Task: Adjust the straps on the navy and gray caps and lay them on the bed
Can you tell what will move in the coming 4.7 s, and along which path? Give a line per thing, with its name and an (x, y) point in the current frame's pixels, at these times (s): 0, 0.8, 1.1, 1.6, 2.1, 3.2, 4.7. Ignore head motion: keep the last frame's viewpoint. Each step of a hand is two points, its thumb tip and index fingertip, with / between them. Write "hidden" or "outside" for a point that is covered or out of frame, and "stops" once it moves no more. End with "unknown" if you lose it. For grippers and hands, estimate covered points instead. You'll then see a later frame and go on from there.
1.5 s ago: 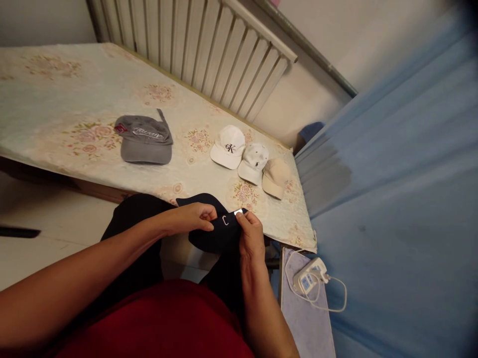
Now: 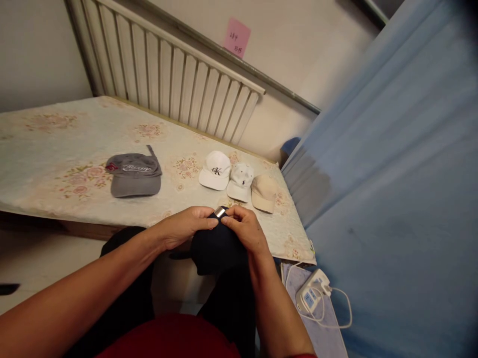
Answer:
navy baseball cap: (217, 245) (209, 255) (208, 259) (205, 271) (194, 275) (179, 285) (205, 207)
left hand: (221, 224)/(220, 227) (217, 226)/(216, 233) (218, 228)/(211, 237) (216, 237)/(203, 243) (208, 242)/(209, 247) (201, 247)/(204, 245) (210, 250)/(214, 240)
right hand: (222, 219)/(224, 221) (224, 219)/(218, 222) (223, 224)/(219, 228) (223, 241)/(227, 243) (215, 241)/(220, 255) (208, 255)/(209, 265) (238, 192)/(237, 191)

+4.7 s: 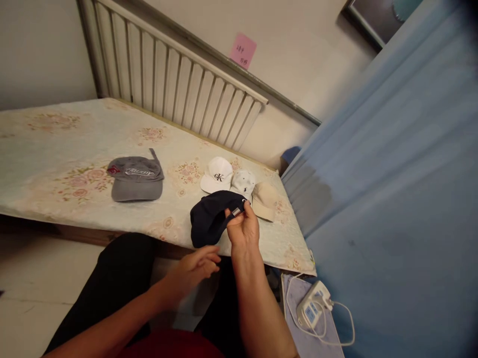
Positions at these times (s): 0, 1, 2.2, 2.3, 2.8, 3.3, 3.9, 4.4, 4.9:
navy baseball cap: (212, 216) (218, 204) (223, 208) (224, 207) (222, 209) (219, 209) (220, 207) (223, 208) (224, 208)
left hand: (217, 261)/(220, 250) (200, 200)/(212, 193) (202, 200)/(211, 191) (205, 201)/(211, 192) (212, 210)/(210, 207) (209, 210)/(208, 209) (207, 206)/(210, 200) (211, 209)/(216, 196) (197, 202)/(207, 191)
right hand: (246, 201)/(245, 201) (246, 219)/(245, 210) (251, 220)/(251, 213) (252, 220)/(251, 213) (249, 222)/(249, 215) (247, 221)/(245, 215) (248, 220)/(247, 214) (252, 220)/(250, 212) (253, 221)/(252, 213)

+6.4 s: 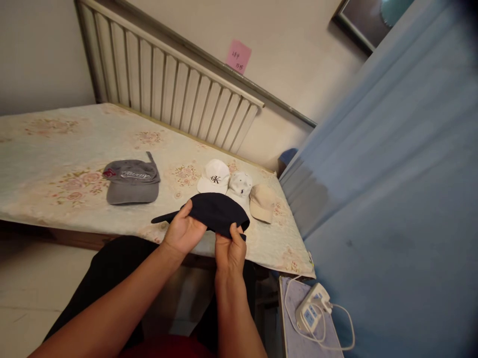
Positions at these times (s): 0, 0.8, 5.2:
navy baseball cap: (214, 213) (211, 214) (210, 233)
left hand: (190, 202)/(202, 192) (198, 209)/(207, 198) (199, 212)/(208, 208)
right hand: (234, 222)/(235, 211) (239, 221)/(238, 211) (228, 241)/(224, 235)

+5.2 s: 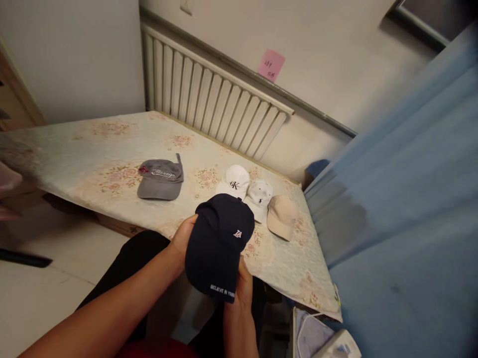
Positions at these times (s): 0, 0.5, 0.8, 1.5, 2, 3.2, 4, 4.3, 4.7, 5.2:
navy baseball cap: (219, 242) (211, 244) (208, 245) (213, 246) (210, 246) (197, 224) (199, 225) (201, 227) (203, 229) (204, 238)
left hand: (210, 217)/(219, 215) (202, 211)/(218, 213) (202, 212)/(216, 215) (202, 214)/(218, 217) (206, 220)/(217, 222) (208, 218)/(208, 216) (205, 220)/(206, 218) (204, 219)/(207, 227) (200, 216)/(212, 220) (200, 216)/(218, 223)
right hand: (236, 254)/(233, 246) (231, 256)/(229, 248) (228, 258)/(227, 251) (232, 258)/(232, 250) (228, 257)/(223, 249) (204, 275)/(203, 249) (180, 282)/(200, 249) (173, 282)/(193, 245) (183, 259)/(197, 227) (220, 245)/(233, 221)

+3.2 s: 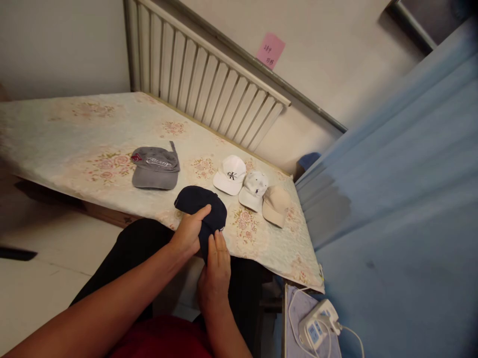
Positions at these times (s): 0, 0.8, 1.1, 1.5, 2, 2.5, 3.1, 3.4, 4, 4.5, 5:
navy baseball cap: (204, 212) (208, 213) (211, 214) (212, 216) (212, 226) (221, 221) (229, 215) (229, 214) (221, 216) (212, 220) (214, 224)
left hand: (215, 207)/(214, 204) (214, 209)/(214, 207) (213, 207)/(216, 215) (208, 204)/(219, 209) (207, 204)/(225, 211) (212, 210)/(225, 213) (218, 208)/(229, 210) (218, 206)/(227, 208) (214, 209)/(219, 209) (210, 209)/(216, 208) (203, 210)/(212, 221)
right hand: (212, 259)/(211, 235) (192, 265)/(210, 236) (188, 266)/(205, 231) (195, 245)/(207, 215) (229, 231)/(239, 209) (198, 242)/(211, 214) (211, 235)/(220, 212) (212, 235)/(219, 211) (205, 232)/(214, 209) (202, 235)/(214, 211) (180, 257)/(193, 225)

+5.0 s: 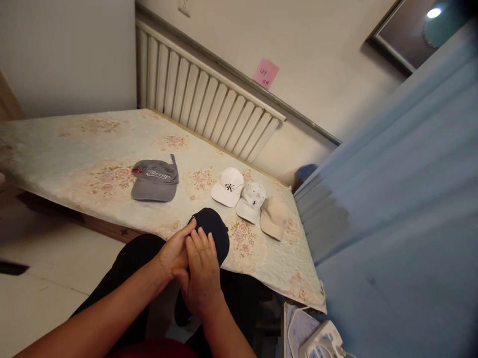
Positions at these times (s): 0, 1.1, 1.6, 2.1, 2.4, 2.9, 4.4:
navy baseball cap: (208, 238) (205, 236) (201, 239) stops
left hand: (198, 223)/(206, 234) (203, 227)/(220, 236) (203, 228)/(218, 237) (201, 227)/(211, 231) (201, 227)/(209, 233) (201, 228)/(211, 230) (202, 229)/(217, 238)
right hand: (172, 272)/(187, 239) (180, 267)/(195, 237) (186, 263)/(200, 235) (193, 257)/(206, 234) unknown

